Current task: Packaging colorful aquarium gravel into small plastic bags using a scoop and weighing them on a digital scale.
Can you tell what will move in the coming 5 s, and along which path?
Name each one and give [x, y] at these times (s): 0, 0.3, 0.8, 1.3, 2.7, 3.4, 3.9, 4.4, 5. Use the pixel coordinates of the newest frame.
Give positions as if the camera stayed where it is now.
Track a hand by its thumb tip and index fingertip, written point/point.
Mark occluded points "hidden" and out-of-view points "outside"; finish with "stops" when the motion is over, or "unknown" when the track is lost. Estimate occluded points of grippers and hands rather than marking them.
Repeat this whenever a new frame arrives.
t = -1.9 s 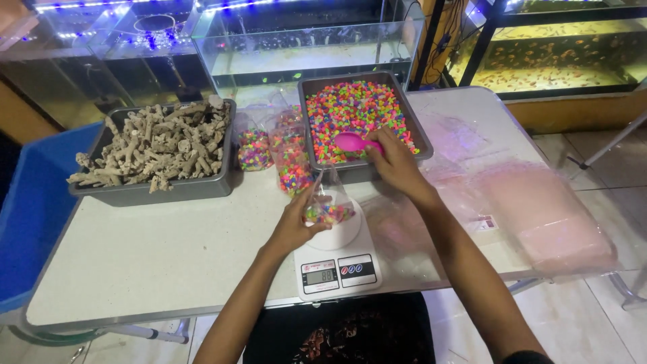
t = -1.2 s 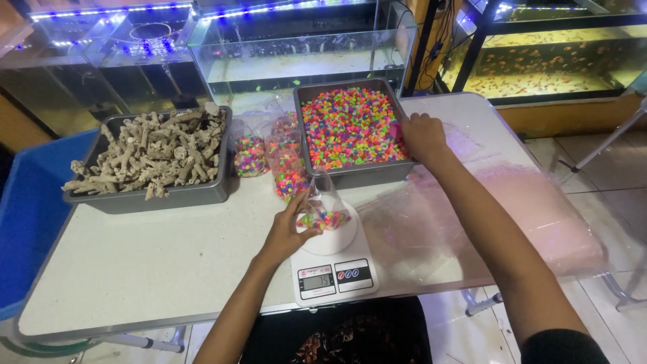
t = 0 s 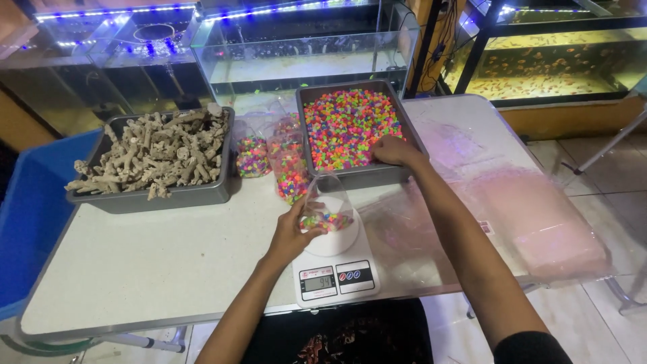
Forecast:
pink plastic scoop: [373, 148] [354, 148] [351, 145] [349, 141] [331, 189] [348, 163] [353, 192] [368, 197] [354, 186]
right hand: [373, 156]/[370, 161] [350, 155]/[355, 159] [350, 151]/[353, 158] [357, 138]/[358, 149] [338, 189]/[343, 181] [348, 191]/[352, 171] [344, 206]/[346, 203] [382, 198]/[378, 191] [368, 194]/[364, 183]

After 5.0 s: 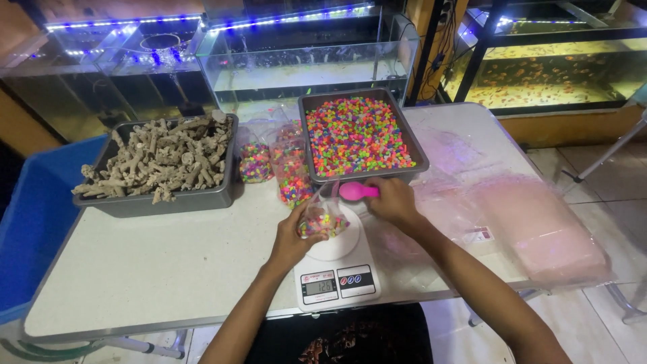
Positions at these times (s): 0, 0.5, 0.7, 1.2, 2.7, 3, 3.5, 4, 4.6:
pink plastic scoop: [356, 191] [330, 187] [328, 181] [347, 196] [387, 134] [386, 141] [368, 154] [364, 161] [358, 157]
left hand: [329, 240]/[312, 200] [330, 240]/[311, 196] [330, 240]/[312, 195] [329, 239]/[311, 196] [331, 249]/[308, 194] [333, 244]/[307, 193] [337, 250]/[311, 196] [336, 247]/[310, 196] [332, 245]/[311, 197]
right hand: [369, 199]/[365, 188] [327, 199]/[325, 184] [323, 195]/[322, 178] [340, 211]/[340, 202] [396, 144]/[400, 137] [391, 153]/[395, 144] [365, 161]/[368, 161] [362, 165]/[363, 169] [362, 155]/[361, 162]

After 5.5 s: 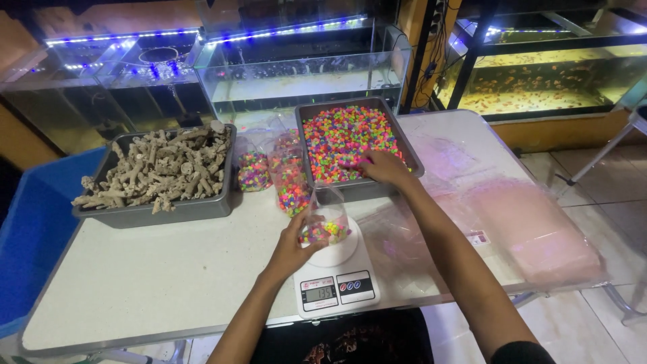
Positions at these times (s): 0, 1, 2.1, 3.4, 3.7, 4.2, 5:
pink plastic scoop: [353, 162] [335, 198] [362, 144] [380, 149] [383, 141] [389, 143] [368, 155]
right hand: [358, 165]/[359, 166] [349, 206]/[352, 198] [379, 151]/[375, 142] [384, 138]/[383, 136] [382, 141]/[379, 138] [389, 154]/[391, 145] [364, 160]/[366, 156]

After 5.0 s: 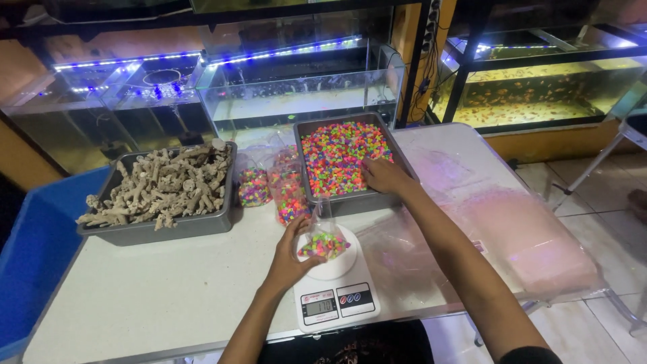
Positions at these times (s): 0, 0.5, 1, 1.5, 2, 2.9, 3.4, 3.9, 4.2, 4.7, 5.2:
pink plastic scoop: [365, 168] [361, 164] [347, 171] [350, 183] [328, 173] [322, 163] [340, 162] [330, 199] [317, 209] [358, 154] [377, 161]
left hand: [329, 262]/[304, 214] [330, 261]/[304, 215] [331, 266]/[306, 216] [332, 265]/[307, 215] [332, 265]/[308, 214] [328, 261]/[310, 218] [323, 253]/[306, 217] [324, 252]/[305, 216] [324, 254]/[304, 216] [333, 272]/[312, 220] [335, 264]/[321, 224]
right hand: [362, 173]/[363, 170] [355, 168]/[357, 170] [344, 165]/[342, 166] [355, 183]/[353, 187] [328, 175]/[330, 170] [334, 167]/[336, 163] [347, 164]/[349, 155] [339, 205]/[337, 190] [337, 216]/[326, 209] [368, 165]/[364, 148] [382, 175]/[387, 163]

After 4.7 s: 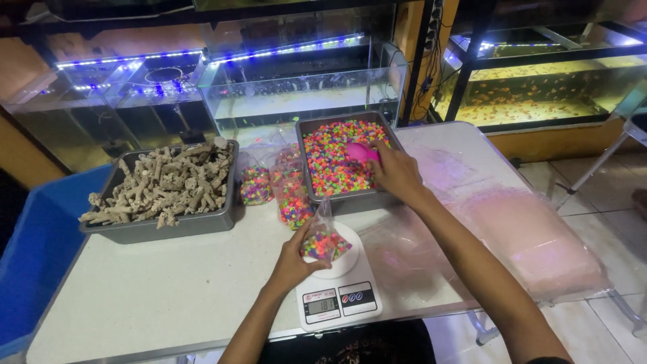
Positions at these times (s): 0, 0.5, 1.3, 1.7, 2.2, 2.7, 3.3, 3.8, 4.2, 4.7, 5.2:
pink plastic scoop: [361, 153] [380, 160] [355, 161] [352, 172] [362, 175] [366, 177] stops
left hand: [335, 270]/[314, 218] [337, 262]/[324, 222] [336, 272]/[319, 219] [331, 253]/[318, 217] [329, 255]/[311, 218] [329, 257]/[312, 220] [337, 267]/[315, 217] [339, 261]/[314, 214] [337, 266]/[317, 214] [327, 247]/[326, 235] [335, 243]/[326, 238]
right hand: [370, 164]/[367, 146] [385, 174]/[390, 161] [362, 169]/[360, 164] [355, 179]/[351, 171] [361, 181]/[360, 182] [361, 185]/[366, 186] [364, 182]/[366, 180] stops

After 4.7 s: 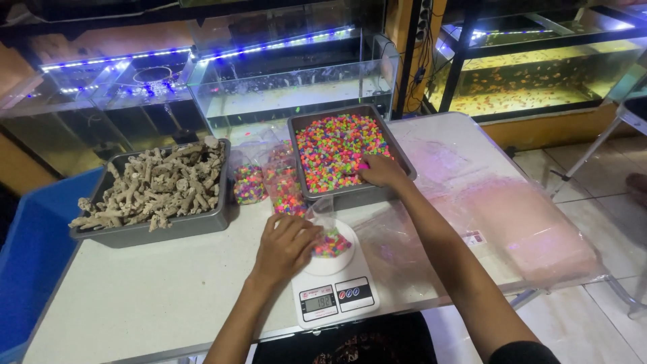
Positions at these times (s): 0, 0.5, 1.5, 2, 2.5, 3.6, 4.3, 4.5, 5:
pink plastic scoop: [360, 168] [360, 167] [354, 169] [332, 210] [326, 213] [351, 217] [353, 216] [356, 213] [358, 217]
left hand: [321, 242]/[320, 230] [328, 238]/[319, 234] [329, 241]/[336, 233] [326, 237]/[329, 233] [334, 236]/[331, 237] [314, 254]/[308, 226] [312, 245]/[310, 236] [307, 240]/[311, 230] [319, 261]/[310, 228]
right hand: [356, 174]/[361, 172] [356, 173]/[359, 172] [358, 177]/[351, 169] [344, 218]/[345, 216] [345, 219]/[346, 210] [341, 241]/[345, 229] [336, 232]/[337, 228] stops

